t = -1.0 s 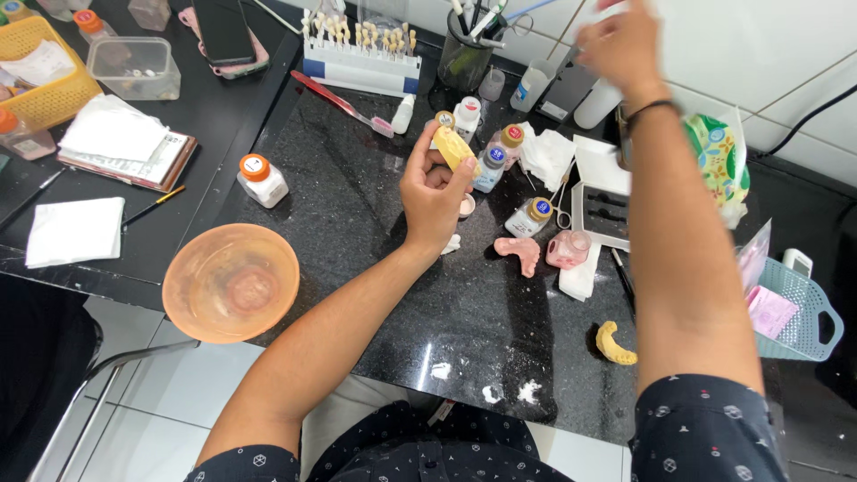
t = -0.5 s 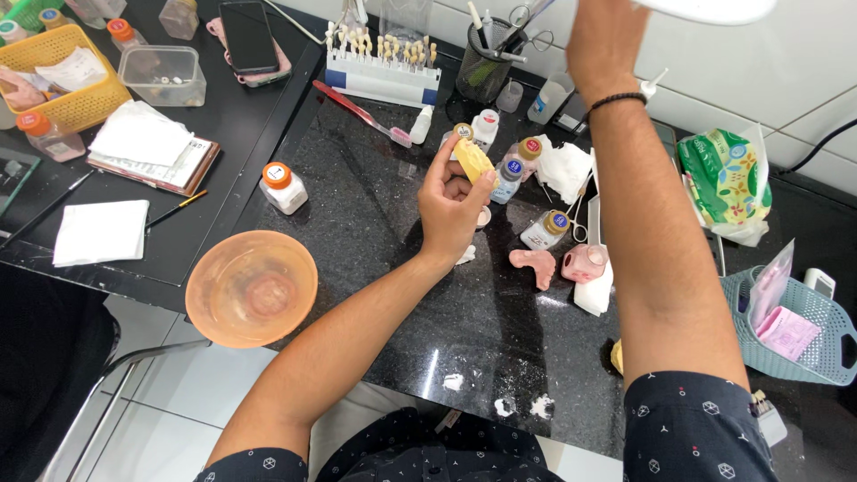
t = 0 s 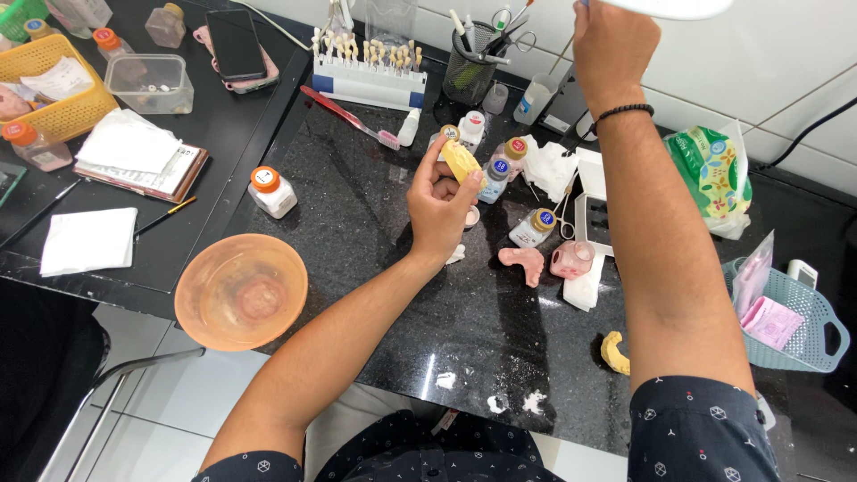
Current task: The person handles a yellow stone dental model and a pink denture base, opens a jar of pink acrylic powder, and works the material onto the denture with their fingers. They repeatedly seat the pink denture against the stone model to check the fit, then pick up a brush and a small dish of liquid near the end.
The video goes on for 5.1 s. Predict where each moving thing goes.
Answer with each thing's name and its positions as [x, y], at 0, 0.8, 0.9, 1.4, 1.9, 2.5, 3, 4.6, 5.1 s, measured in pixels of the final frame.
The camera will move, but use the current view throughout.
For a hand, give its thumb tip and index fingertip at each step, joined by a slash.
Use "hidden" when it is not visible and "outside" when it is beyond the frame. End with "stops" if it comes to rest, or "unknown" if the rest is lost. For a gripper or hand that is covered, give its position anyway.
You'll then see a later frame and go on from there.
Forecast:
large yellow stone dental model: [459, 159] [487, 200] [486, 214] [367, 295] [325, 292] [323, 251] [345, 249] [419, 292] [419, 292]
blue double-ended dental tool: [640, 119] outside outside [806, 393] outside outside outside [695, 359] [694, 367]
teal plastic basket with pink packets: [783, 316] [783, 316] [783, 316] [764, 337] outside [751, 355] [756, 333] stops
left hand: [475, 175]/[446, 133] [512, 221]/[490, 169] [509, 246]/[491, 184] [391, 318]/[371, 263] [343, 310]/[325, 281] [342, 270]/[330, 236] [357, 275]/[327, 227] unknown
right hand: outside [838, 293]/[821, 287] outside [745, 382]/[777, 375] [834, 409]/outside [764, 383]/[813, 389] outside [692, 339]/[652, 334] [704, 357]/[648, 334]

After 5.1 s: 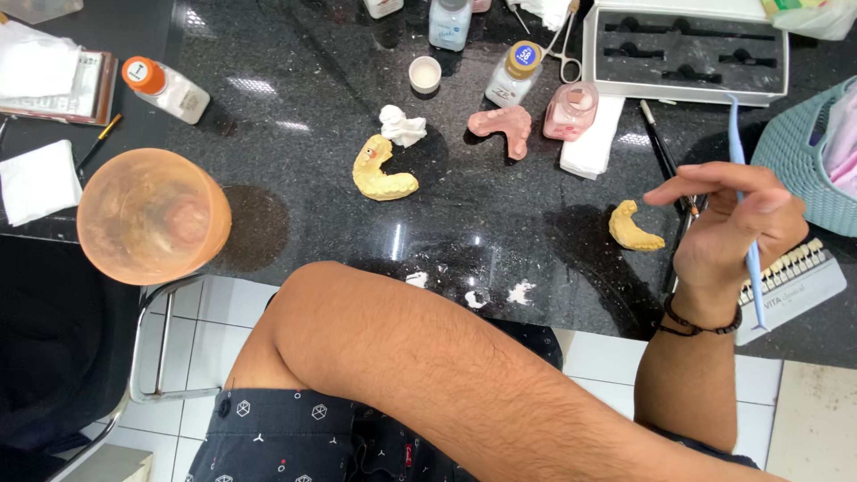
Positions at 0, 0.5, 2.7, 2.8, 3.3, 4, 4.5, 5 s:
silver craft knife: hidden hidden hidden [451, 23] [454, 208] [446, 283] [723, 269] [725, 283]
right hand: [767, 198]/[690, 178] [816, 220]/[706, 166] outside outside [674, 16]/[633, 64] [593, 190]/[602, 135] [710, 265]/[683, 222] [723, 256]/[690, 236]

